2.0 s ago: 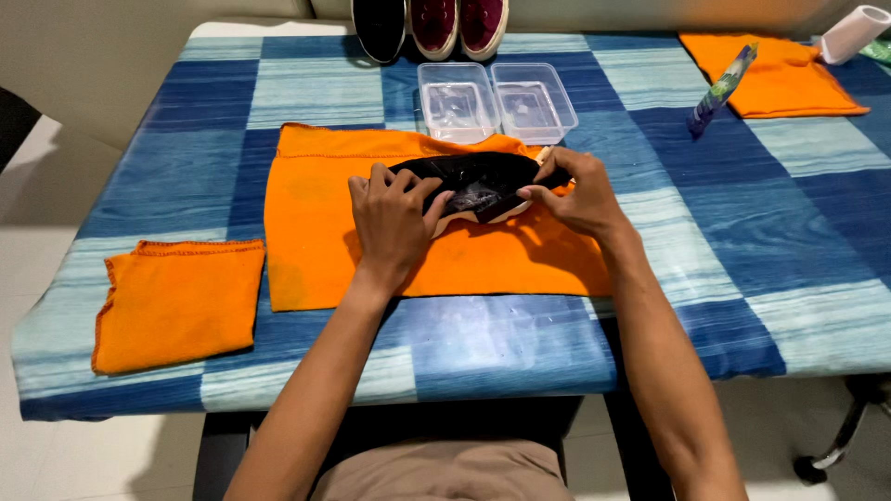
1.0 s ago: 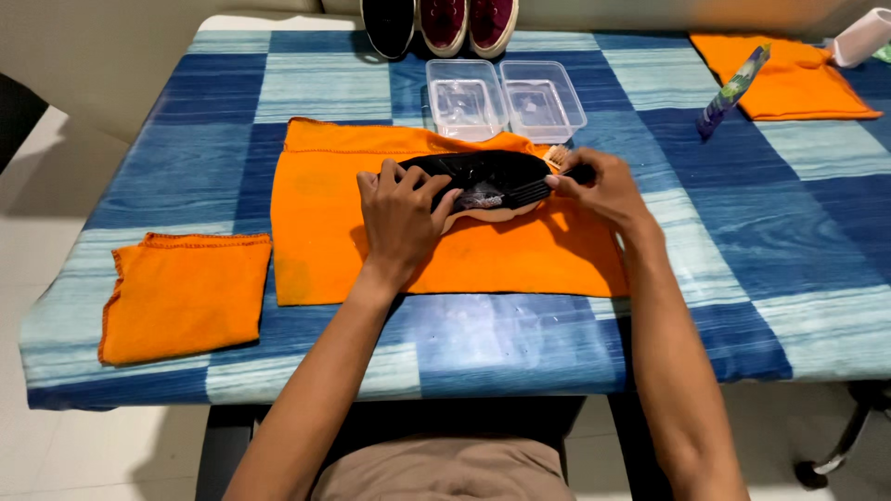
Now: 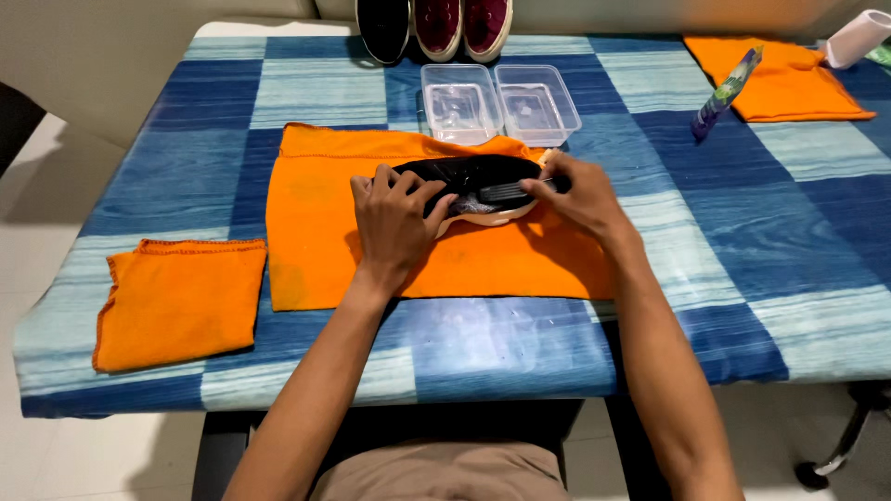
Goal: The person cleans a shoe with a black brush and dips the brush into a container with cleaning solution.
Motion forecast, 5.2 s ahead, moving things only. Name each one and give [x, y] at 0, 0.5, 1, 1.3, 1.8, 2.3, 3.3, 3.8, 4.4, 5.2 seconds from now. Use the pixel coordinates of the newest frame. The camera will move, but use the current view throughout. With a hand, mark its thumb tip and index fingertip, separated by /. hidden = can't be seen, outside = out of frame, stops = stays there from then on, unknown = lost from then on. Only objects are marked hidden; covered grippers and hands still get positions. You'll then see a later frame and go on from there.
black shoe with white sole: [457, 189] [456, 188] [457, 189] [455, 189] [455, 189] [455, 188] [443, 202] stops
black cleaning brush: [525, 188] [528, 183] [526, 192] [524, 189] [523, 189] [533, 191] [526, 195] [498, 213] [520, 221] [497, 220]
left hand: [454, 193]/[444, 189] [454, 193]/[443, 190] [452, 193]/[441, 191] [452, 191]/[441, 190] [452, 192]/[441, 190] [466, 221]/[432, 189] [404, 220]/[388, 195] [454, 209]/[430, 187] [444, 194]/[426, 186] [446, 193]/[433, 184]
right hand: [521, 189]/[539, 183] [523, 184]/[539, 180] [525, 193]/[537, 189] [520, 189]/[534, 183] [521, 189]/[536, 181] [531, 190]/[544, 181] [522, 193]/[539, 187] [495, 222]/[513, 207] [516, 227]/[536, 210] [492, 228]/[511, 206]

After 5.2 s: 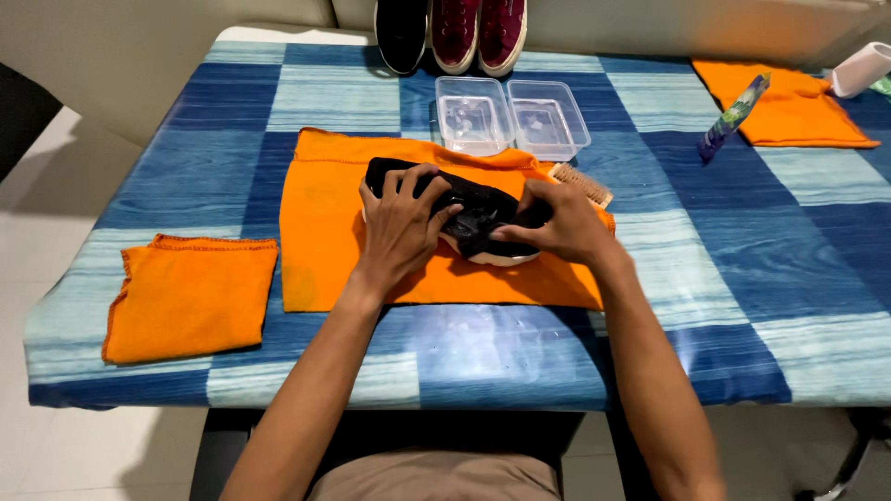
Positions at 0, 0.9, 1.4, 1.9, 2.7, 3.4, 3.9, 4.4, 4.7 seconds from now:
black cleaning brush: [507, 230] [501, 233] [509, 232] [528, 232] [504, 227] [531, 220] [532, 213] [536, 219] [493, 224]
right hand: [501, 237]/[521, 216] [492, 236]/[511, 214] [503, 240]/[527, 217] [525, 239]/[549, 218] [499, 232]/[525, 212] [527, 226]/[553, 217] [529, 218]/[555, 211] [534, 226]/[560, 215] [487, 226]/[512, 212]

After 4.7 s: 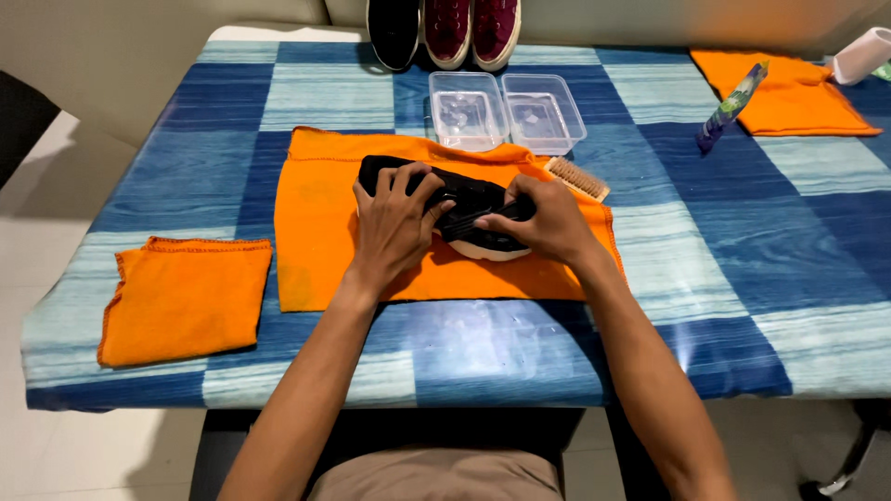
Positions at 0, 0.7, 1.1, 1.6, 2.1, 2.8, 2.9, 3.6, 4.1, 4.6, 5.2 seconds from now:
black cleaning brush: [487, 220] [534, 205] [515, 210] [520, 209] [515, 208] [535, 205] [520, 208] [498, 216] [497, 220] [499, 216] [529, 206]
right hand: [481, 222]/[507, 207] [528, 210]/[558, 200] [511, 215]/[539, 203] [516, 214]/[543, 200] [512, 214]/[537, 196] [528, 211]/[554, 197] [514, 212]/[541, 195] [494, 222]/[518, 201] [489, 223]/[515, 206] [494, 222]/[519, 205] [520, 211]/[550, 196]

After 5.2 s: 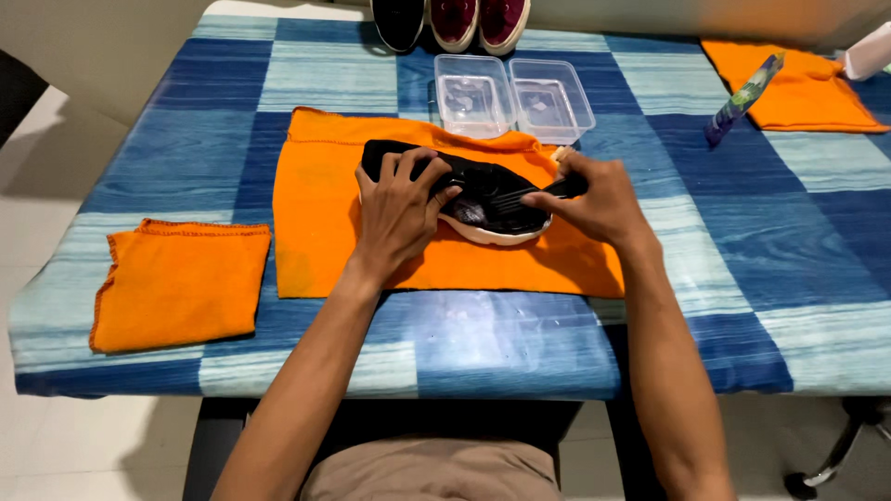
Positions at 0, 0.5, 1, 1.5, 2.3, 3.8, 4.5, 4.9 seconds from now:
black cleaning brush: [536, 196] [543, 192] [542, 193] [532, 195] [522, 191] [512, 196] [506, 189] [491, 203]
right hand: [527, 202]/[558, 186] [533, 201]/[562, 186] [533, 199]/[562, 186] [523, 201]/[552, 184] [511, 197]/[544, 180] [499, 205]/[533, 183] [496, 194]/[533, 177] [481, 206]/[514, 187]

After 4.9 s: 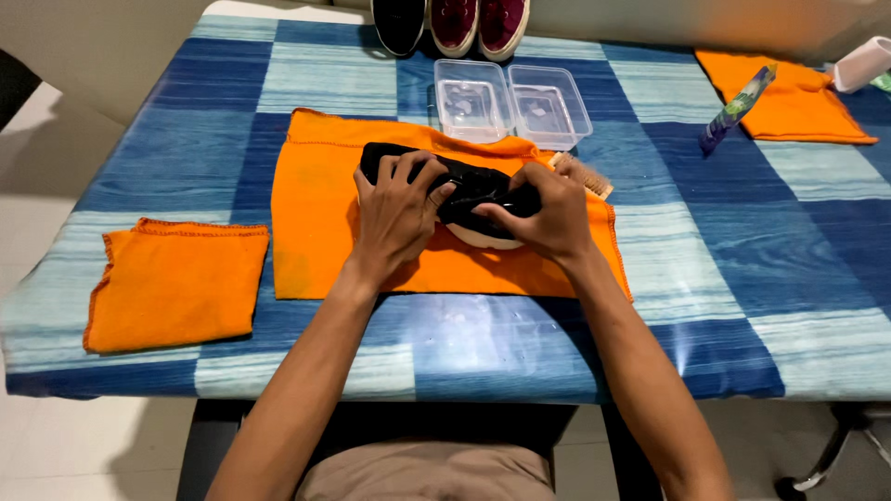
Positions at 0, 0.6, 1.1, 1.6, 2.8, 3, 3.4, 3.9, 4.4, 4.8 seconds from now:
black cleaning brush: [490, 206] [498, 201] [480, 214] [490, 213] [531, 201] [507, 212] [530, 203] [529, 206] [530, 209] [540, 208]
right hand: [480, 210]/[513, 191] [485, 204]/[521, 184] [465, 218]/[499, 198] [477, 221]/[510, 198] [515, 209]/[548, 189] [495, 221]/[523, 202] [518, 211]/[549, 191] [518, 212]/[549, 196] [519, 216]/[548, 201] [536, 215]/[561, 202]

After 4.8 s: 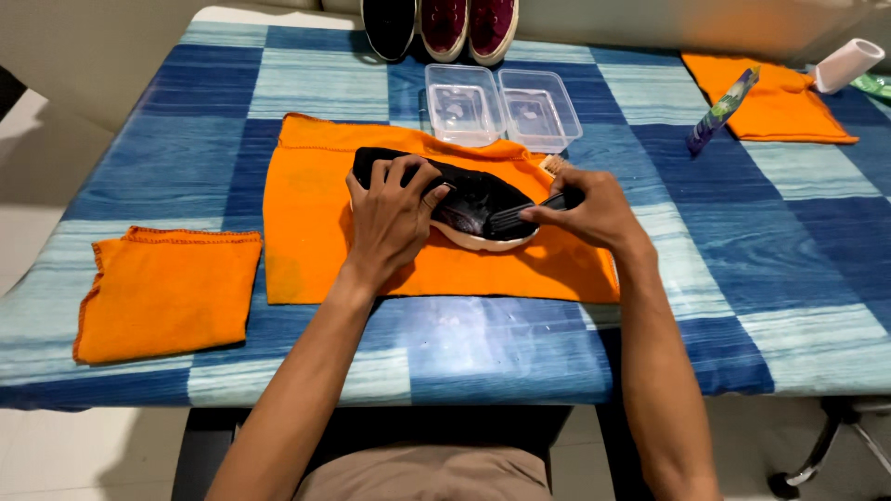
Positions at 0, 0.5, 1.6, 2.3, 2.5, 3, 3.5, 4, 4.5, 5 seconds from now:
black cleaning brush: [533, 210] [530, 215] [511, 217] [529, 193] [534, 161] [493, 111] [479, 123] [474, 111] [468, 117] [470, 117]
left hand: [446, 186]/[434, 180] [446, 187]/[434, 181] [444, 187]/[433, 181] [446, 188]/[433, 180] [446, 186]/[433, 178] [449, 185]/[435, 183] [450, 166]/[433, 165] stops
right hand: [529, 217]/[553, 204] [527, 224]/[551, 212] [504, 225]/[528, 210] [520, 193]/[540, 180] [531, 172]/[542, 157] [491, 117]/[497, 108] [480, 123]/[479, 121] [473, 109]/[474, 108] [466, 111]/[469, 113] [470, 109]/[468, 119]

